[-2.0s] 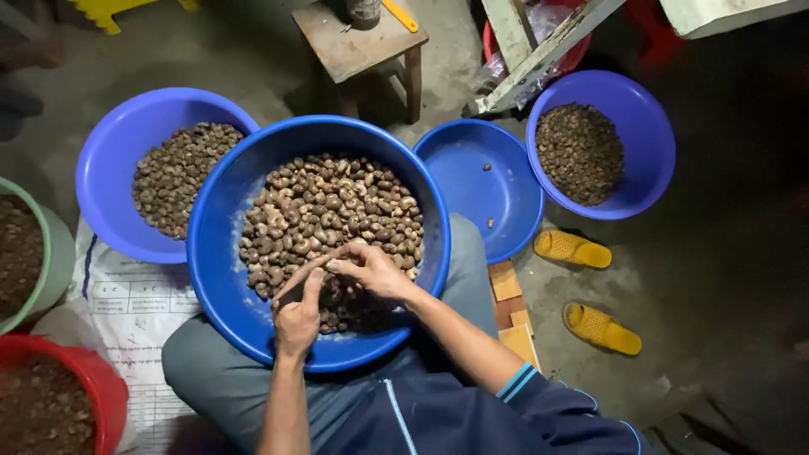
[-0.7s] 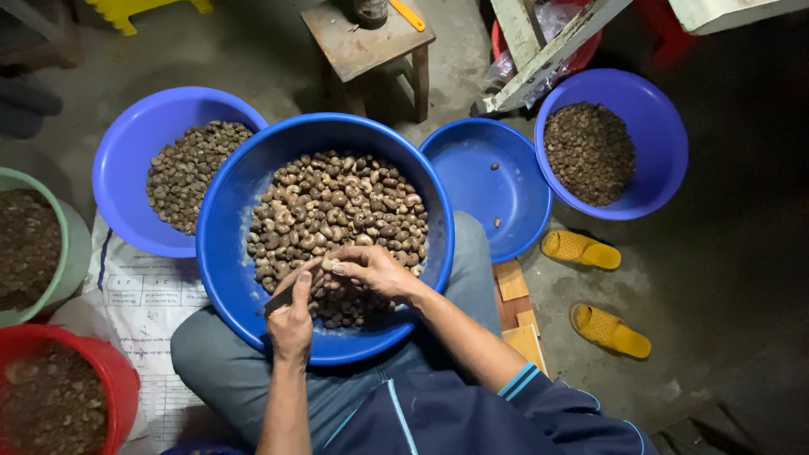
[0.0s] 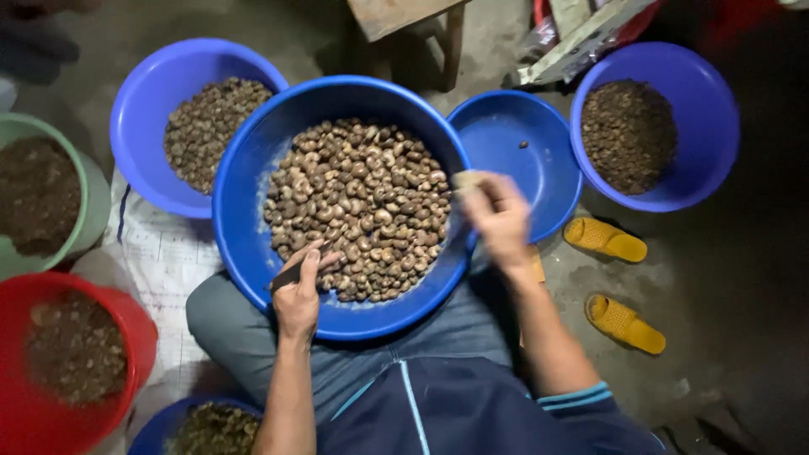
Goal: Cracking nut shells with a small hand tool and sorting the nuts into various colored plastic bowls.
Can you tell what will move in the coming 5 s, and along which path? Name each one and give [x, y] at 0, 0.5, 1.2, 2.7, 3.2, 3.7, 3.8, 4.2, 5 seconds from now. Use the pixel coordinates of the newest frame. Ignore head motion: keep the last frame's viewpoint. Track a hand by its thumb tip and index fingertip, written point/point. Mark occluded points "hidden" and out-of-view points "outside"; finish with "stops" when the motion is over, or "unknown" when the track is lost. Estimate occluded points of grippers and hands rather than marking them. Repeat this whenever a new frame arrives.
small dark-handled knife: [293, 272] [297, 270] [301, 268] [300, 273] [301, 271] [303, 267] [303, 267] [323, 271] [323, 273]
brown cashew nut: [463, 182] [530, 186] [484, 184] stops
brown cashew nut: hidden hidden [372, 219] [447, 195] [521, 198] hidden hidden hidden [487, 196]
brown cashew nut: hidden hidden hidden hidden hidden hidden [368, 218] [369, 230] [368, 241]
left hand: [313, 254]/[321, 244] [314, 251]/[324, 241] [321, 250]/[329, 238] [324, 255]/[331, 245] [322, 256]/[330, 247] [324, 252]/[331, 243] [323, 249]/[332, 243] [354, 250]/[360, 239] [353, 253]/[360, 244]
right hand: [465, 194]/[472, 179] [532, 180]/[538, 172] [371, 226]/[373, 217] [444, 196]/[448, 183] [525, 195]/[536, 189] [380, 221]/[374, 212] [379, 230]/[375, 224] [380, 229]/[369, 222] [378, 250]/[369, 232]

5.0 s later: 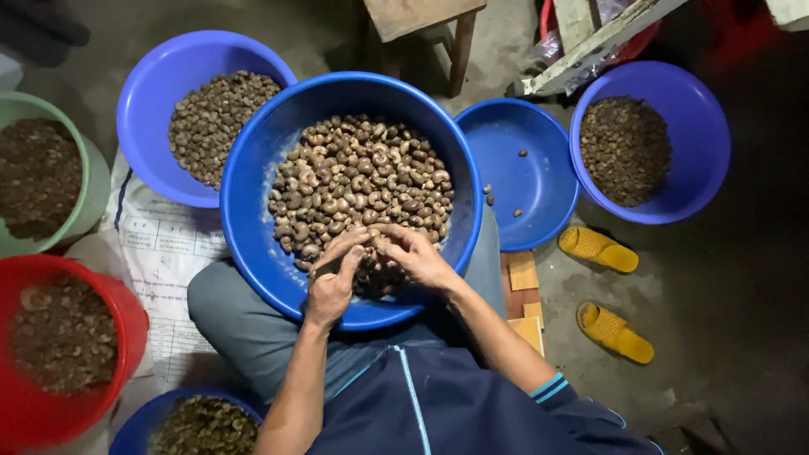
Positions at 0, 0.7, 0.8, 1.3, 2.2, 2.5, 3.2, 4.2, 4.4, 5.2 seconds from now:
small dark-handled knife: [331, 265] [336, 263] [329, 262] [332, 265] [313, 267] [309, 266] [322, 270] [321, 272] [322, 271] [314, 270]
brown cashew nut: [374, 238] [372, 239] [369, 239] [370, 242] [523, 209] [497, 188] stops
brown cashew nut: hidden hidden hidden hidden hidden hidden [368, 239] [366, 245] [363, 245] [513, 204]
left hand: [362, 247]/[369, 239] [364, 247]/[372, 237] [355, 243]/[365, 235] [365, 250]/[373, 242] [335, 251]/[341, 241] [330, 251]/[336, 240] [352, 250]/[358, 240] [355, 250]/[361, 242] [354, 252]/[361, 243] [336, 253]/[345, 246]
right hand: [384, 246]/[376, 228] [377, 254]/[371, 226] [376, 254]/[370, 227] [374, 258]/[369, 230] [527, 202]/[540, 192] [401, 208]/[401, 194] [372, 240]/[368, 229] [366, 254]/[362, 232] [366, 255]/[362, 234] [518, 204]/[529, 200]

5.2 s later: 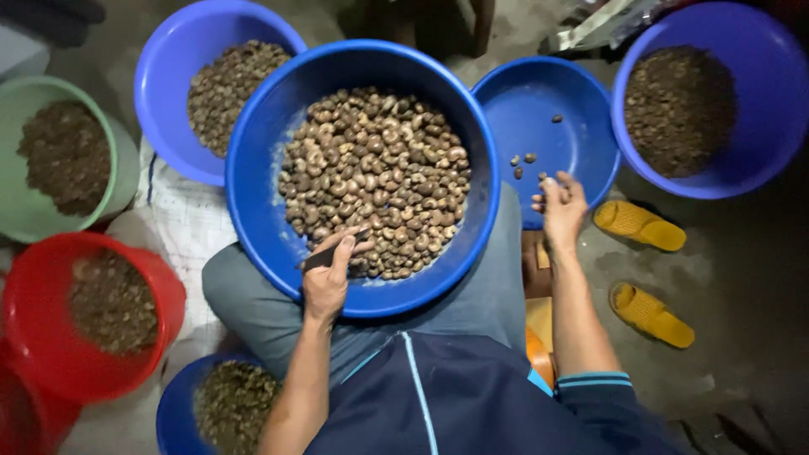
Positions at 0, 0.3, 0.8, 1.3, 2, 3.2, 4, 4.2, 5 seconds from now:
brown cashew nut: hidden hidden [422, 181] [381, 215] [372, 226] [456, 200] hidden hidden hidden
right hand: [549, 180]/[561, 175] [492, 164]/[487, 152] [424, 195]/[421, 188] [395, 214]/[392, 206] [379, 233]/[378, 212] [464, 200]/[459, 178] [462, 167]/[459, 156] [414, 182]/[409, 163] [403, 204]/[399, 176]

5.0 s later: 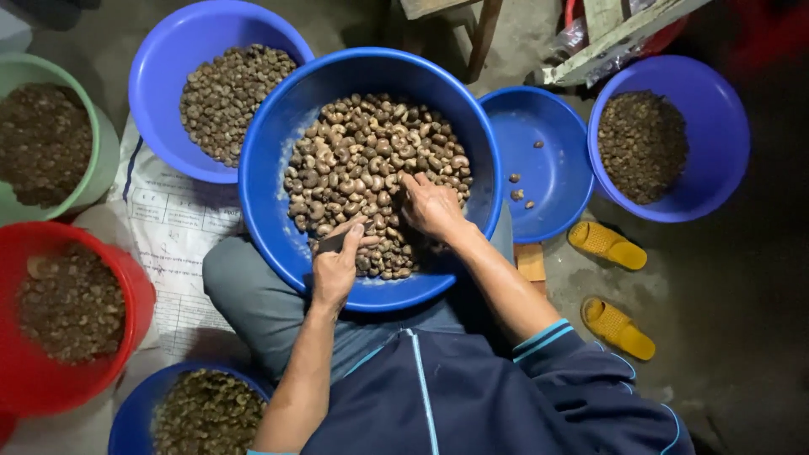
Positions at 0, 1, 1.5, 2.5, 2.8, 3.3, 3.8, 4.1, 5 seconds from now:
small dark-handled knife: [338, 240] [341, 252] [339, 253] [333, 252] [332, 250] [326, 255] [332, 247] [330, 251] [338, 244]
brown cashew nut: [407, 185] [384, 229] [384, 235] [391, 229] [511, 195] hidden hidden hidden hidden
left hand: [358, 227]/[366, 219] [374, 234]/[382, 227] [370, 236]/[379, 227] [361, 238]/[369, 231] [356, 235]/[365, 228] [349, 241]/[355, 235] [355, 231]/[361, 224] [354, 236]/[361, 228] [358, 233]/[364, 222]
right hand: [406, 208]/[404, 181] [387, 241]/[381, 218] [385, 242]/[377, 222] [391, 239]/[391, 217] [509, 196]/[516, 183] [517, 229]/[461, 222] outside [366, 453]/[363, 439] [390, 196]/[391, 184]

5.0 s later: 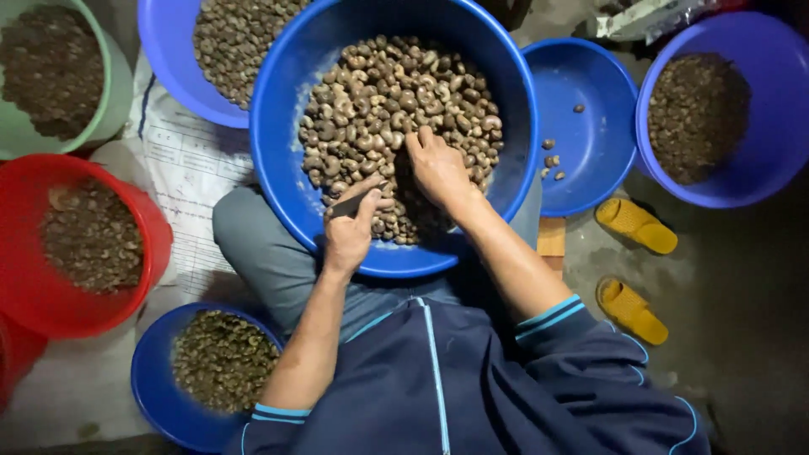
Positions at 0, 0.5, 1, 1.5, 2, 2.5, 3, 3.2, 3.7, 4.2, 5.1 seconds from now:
small dark-handled knife: [353, 203] [347, 200] [363, 214] [366, 221] [358, 216] [352, 214] [357, 211] [353, 208] [354, 213] [357, 215] [351, 213]
brown cashew nut: hidden [420, 146] [410, 183] [410, 204] [409, 196] [551, 163] hidden hidden hidden hidden hidden
brown cashew nut: hidden hidden hidden hidden hidden hidden hidden [426, 111] [404, 178] [404, 191] [521, 156]
left hand: [374, 194]/[381, 182] [371, 188]/[378, 177] [398, 197]/[405, 187] [405, 204]/[411, 195] [392, 203]/[401, 194] [377, 200]/[385, 193] [379, 200]/[387, 190] [376, 196]/[384, 189] [382, 195]/[391, 184] [387, 198]/[395, 189] [377, 198]/[386, 191]
right hand: [411, 155]/[414, 141] [416, 164]/[426, 157] [416, 196]/[414, 176] [412, 205]/[409, 187] [418, 203]/[411, 187] [553, 163]/[554, 154] [507, 134]/[502, 119] [437, 131]/[427, 120] [408, 189]/[411, 170] [409, 201]/[405, 178] [522, 157]/[531, 146]

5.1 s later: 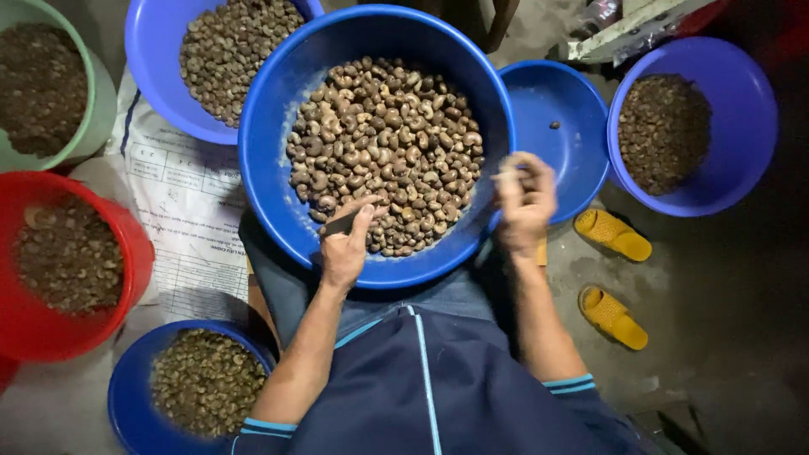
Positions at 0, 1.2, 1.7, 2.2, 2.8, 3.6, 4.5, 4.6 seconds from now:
small dark-handled knife: [344, 222] [315, 210] [345, 215] [339, 218] [344, 217] [325, 214] [345, 192] [356, 188]
brown cashew nut: hidden [361, 167] [391, 187] [389, 190] [388, 200] hidden hidden hidden
left hand: [370, 207]/[379, 201] [332, 188]/[337, 175] [374, 197]/[381, 186] [370, 201]/[380, 192] [375, 200]/[382, 191] [349, 201]/[356, 191] [374, 176]/[380, 166] [385, 176]/[391, 166]
right hand: [510, 168]/[518, 158] [368, 180]/[355, 161] [398, 184]/[386, 179] [402, 197]/[392, 180] [388, 208]/[388, 185] [508, 146]/[511, 133] [408, 168]/[407, 154] [406, 168]/[400, 154]

